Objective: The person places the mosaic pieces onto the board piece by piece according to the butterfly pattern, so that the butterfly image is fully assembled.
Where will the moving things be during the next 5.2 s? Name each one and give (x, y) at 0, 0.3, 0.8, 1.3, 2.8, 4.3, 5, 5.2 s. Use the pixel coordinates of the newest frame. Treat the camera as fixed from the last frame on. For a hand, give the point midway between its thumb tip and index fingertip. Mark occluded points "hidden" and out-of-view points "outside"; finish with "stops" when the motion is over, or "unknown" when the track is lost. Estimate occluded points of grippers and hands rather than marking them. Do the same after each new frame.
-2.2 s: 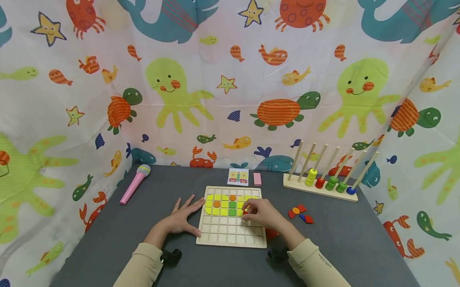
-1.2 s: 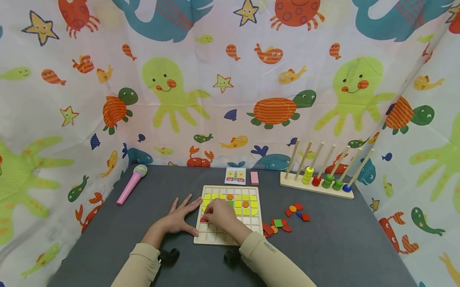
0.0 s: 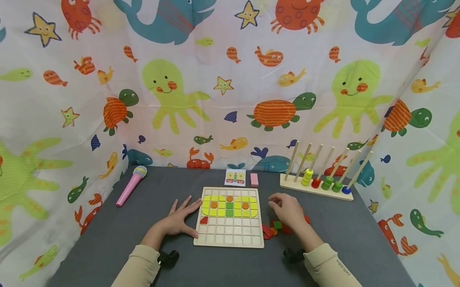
red square tile: (298, 208) (298, 208) (298, 208) (300, 208) (211, 218) stops
right hand: (270, 200) (296, 202) (299, 208) (298, 207) (212, 214) (216, 213) (256, 211) (271, 210)

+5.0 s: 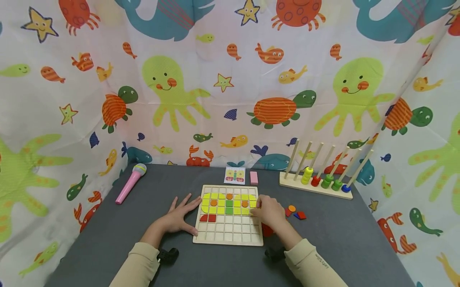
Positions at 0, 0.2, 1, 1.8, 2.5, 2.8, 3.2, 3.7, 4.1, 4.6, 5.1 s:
red square tile: (301, 215) (301, 215) (302, 213) (274, 200) (230, 213) (222, 217) stops
right hand: (255, 210) (270, 209) (301, 211) (273, 202) (233, 211) (225, 213) (223, 216) (226, 214) (241, 211) (268, 214) (275, 221)

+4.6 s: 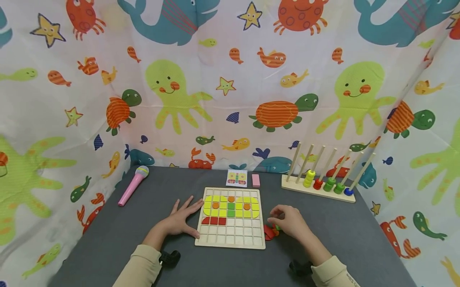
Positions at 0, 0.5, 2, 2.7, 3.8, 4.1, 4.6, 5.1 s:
green square tile: (277, 227) (279, 224) (233, 220) stops
red square tile: (270, 233) (270, 233) hidden hidden (241, 220) stops
right hand: (270, 217) (277, 224) (231, 219) (262, 217) (243, 216) (240, 218) (256, 219) (275, 228)

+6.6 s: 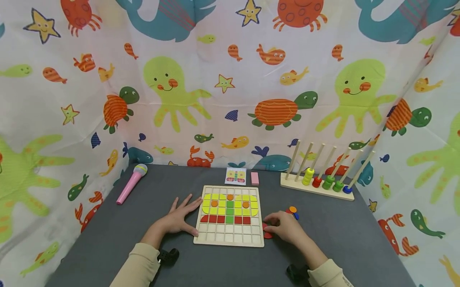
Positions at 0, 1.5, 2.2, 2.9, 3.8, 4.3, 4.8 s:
red quarter-circle tile: (266, 226) (255, 220) stops
red quarter-circle tile: (288, 213) (288, 213) (288, 213) (289, 212) (261, 216) (256, 229) (255, 229)
right hand: (265, 225) (254, 217) (260, 216) (289, 213) (262, 215) (257, 226) (270, 212)

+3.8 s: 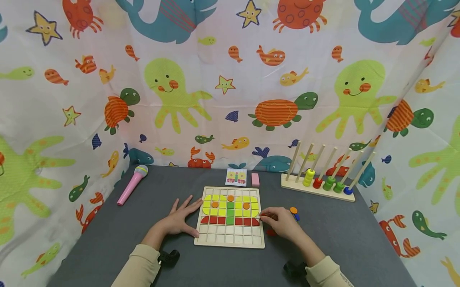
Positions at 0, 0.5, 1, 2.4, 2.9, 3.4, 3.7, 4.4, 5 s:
red quarter-circle tile: (262, 217) (257, 230) stops
orange round tile: (293, 210) (293, 210) (293, 210) (248, 230) stops
red quarter-circle tile: (291, 224) (291, 224) (291, 224) (291, 224) (291, 224) (291, 223) (291, 223) (263, 217) (240, 229)
right hand: (262, 216) (257, 227) (270, 213) (250, 226) (254, 222) (286, 219) (290, 222) (265, 217) (241, 226)

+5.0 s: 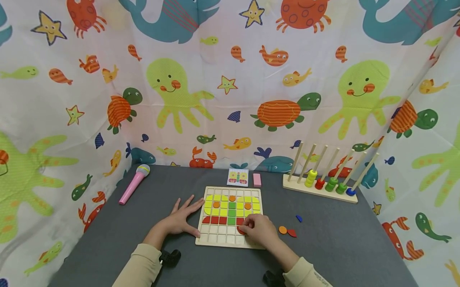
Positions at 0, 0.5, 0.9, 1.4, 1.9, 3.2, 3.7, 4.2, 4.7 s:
blue semicircle tile: (299, 218) (299, 218) (299, 218) (299, 217) (291, 214) (231, 229) stops
right hand: (243, 227) (252, 222) (281, 213) (301, 217) (291, 214) (232, 227) (236, 223) (244, 216) (278, 217)

